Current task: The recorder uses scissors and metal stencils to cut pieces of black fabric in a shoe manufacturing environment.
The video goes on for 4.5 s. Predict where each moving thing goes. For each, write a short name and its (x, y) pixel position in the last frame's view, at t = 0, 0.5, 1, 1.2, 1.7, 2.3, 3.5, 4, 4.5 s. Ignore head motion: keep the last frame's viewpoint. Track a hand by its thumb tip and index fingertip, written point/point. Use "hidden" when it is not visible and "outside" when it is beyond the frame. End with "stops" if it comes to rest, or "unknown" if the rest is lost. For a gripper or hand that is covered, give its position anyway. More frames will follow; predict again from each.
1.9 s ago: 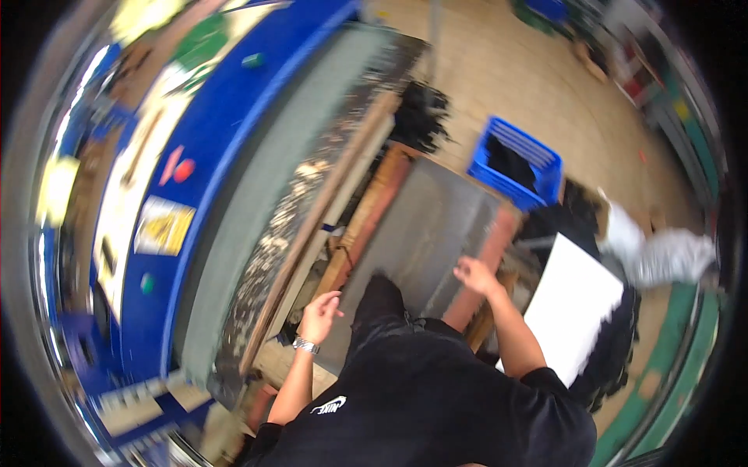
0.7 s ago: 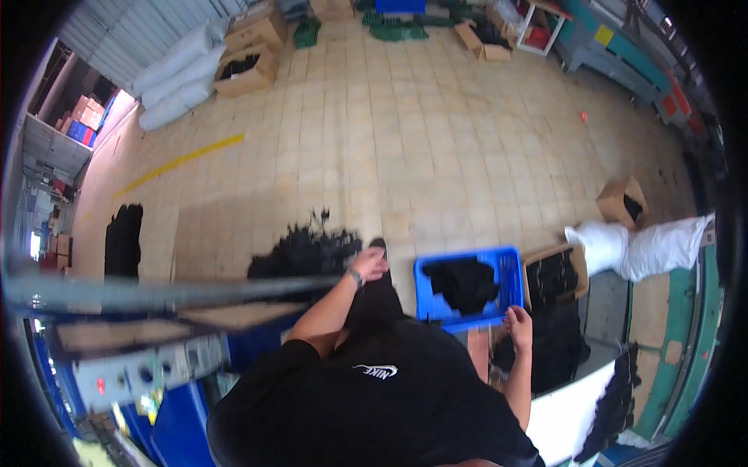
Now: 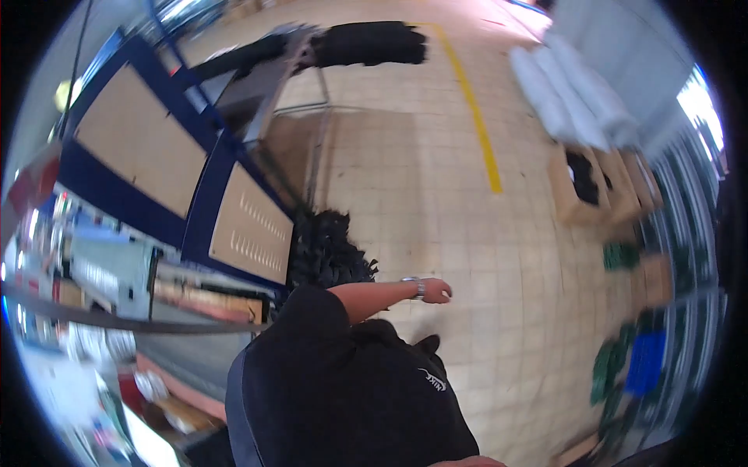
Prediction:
sliding cutting board with green mat: (186, 94) (186, 94) (186, 94) (186, 94) (181, 85) (185, 69) (193, 65) (193, 65) hidden
left hand: (442, 296)/(445, 290) (288, 195)/(290, 193) (261, 101)/(264, 104) (234, 96)/(236, 107) (212, 108)/(211, 118) (226, 94)/(224, 103) (250, 71)/(253, 70) (315, 25)/(318, 27) (337, 22)/(334, 22)
right hand: (473, 417)/(470, 417) (567, 229)/(566, 230) (491, 160)/(492, 162) (465, 123)/(466, 124) (394, 65)/(395, 66) (361, 52)/(363, 53) (373, 66)/(378, 69) (396, 69)/(398, 73) (409, 46)/(411, 49)

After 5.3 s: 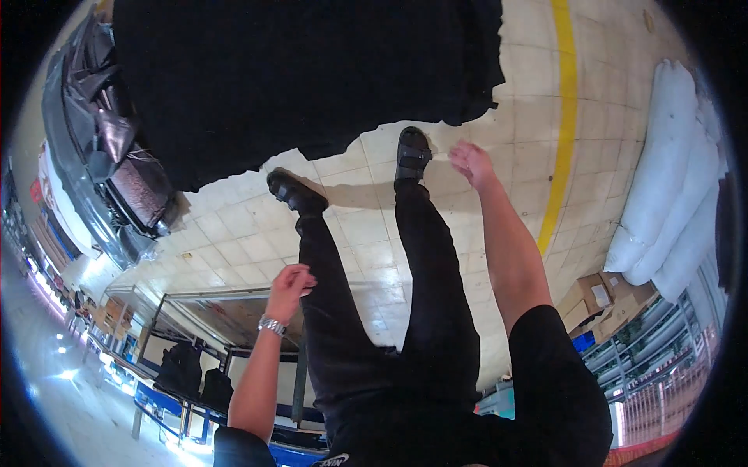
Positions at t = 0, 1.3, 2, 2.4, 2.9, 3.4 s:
large black leather hide: (304, 64) (332, 81) (261, 62) (252, 59) (285, 97) (262, 121)
left hand: (301, 272)/(304, 268) (259, 150)/(275, 145) (187, 194)/(189, 188) (189, 240)/(190, 234) (216, 315)/(214, 309) (164, 306)/(165, 297)
right hand: (461, 138)/(456, 143) (524, 86)/(515, 80) (546, 137)/(548, 125) (570, 185)/(573, 170) (558, 279)/(556, 270) (590, 243)/(584, 231)

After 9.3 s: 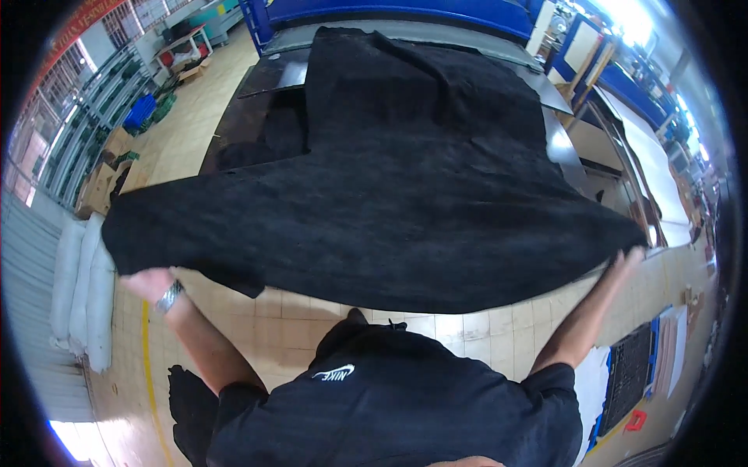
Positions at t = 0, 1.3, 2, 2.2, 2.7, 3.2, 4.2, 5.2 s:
large black leather hide: (403, 187) (388, 131) (388, 131) (388, 131) (388, 131) hidden hidden hidden
left hand: (122, 244)/(118, 225) (355, 28)/(356, 10) (296, 392)/(296, 389) (251, 376)/(252, 373) (233, 395)/(238, 396) (157, 309)/(160, 314) (162, 193)/(167, 194) (199, 98)/(202, 98)
right hand: (635, 223)/(627, 215) (487, 59)/(486, 41) (275, 238)/(271, 235) (237, 281)/(235, 278) (175, 265)/(175, 263) (229, 208)/(235, 202) (238, 109)/(239, 112) (281, 55)/(281, 58)

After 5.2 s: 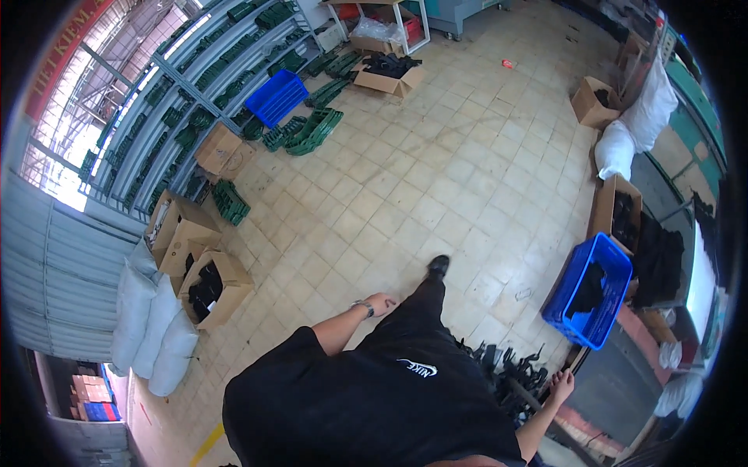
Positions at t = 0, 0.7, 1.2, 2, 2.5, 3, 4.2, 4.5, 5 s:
left hand: (388, 305)/(395, 300) (445, 189)/(450, 191) (530, 215)/(532, 217) (623, 351)/(609, 342) (684, 363)/(681, 363) (666, 389)/(663, 389) unknown
right hand: (569, 369)/(563, 371) (525, 355)/(520, 357) (491, 373)/(489, 370) (557, 396)/(548, 396) unknown

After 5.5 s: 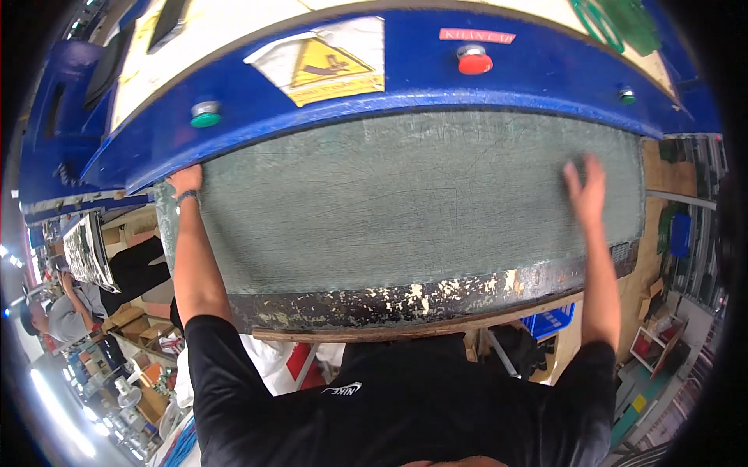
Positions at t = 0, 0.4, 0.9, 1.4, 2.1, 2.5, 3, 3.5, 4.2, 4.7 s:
large black leather hide: hidden hidden hidden (437, 135) (419, 151) (475, 162) (532, 157) (513, 164) (478, 163) (401, 172)
left hand: (199, 154)/(182, 152) (226, 130)/(219, 128) (202, 122)/(207, 117) (198, 173)/(197, 171) (222, 233)/(220, 228) (314, 222)/(300, 203) (292, 225)/(278, 207) (355, 226)/(339, 205) (312, 242)/(290, 231) (239, 203)/(248, 205)
right hand: (569, 170)/(583, 159) (594, 114)/(606, 111) (601, 125)/(612, 122) (612, 158)/(615, 160) (613, 223)/(625, 213) (594, 157)/(609, 143) (626, 246)/(622, 255) (624, 138)/(627, 142) (638, 148)/(645, 150) (503, 203)/(506, 194)

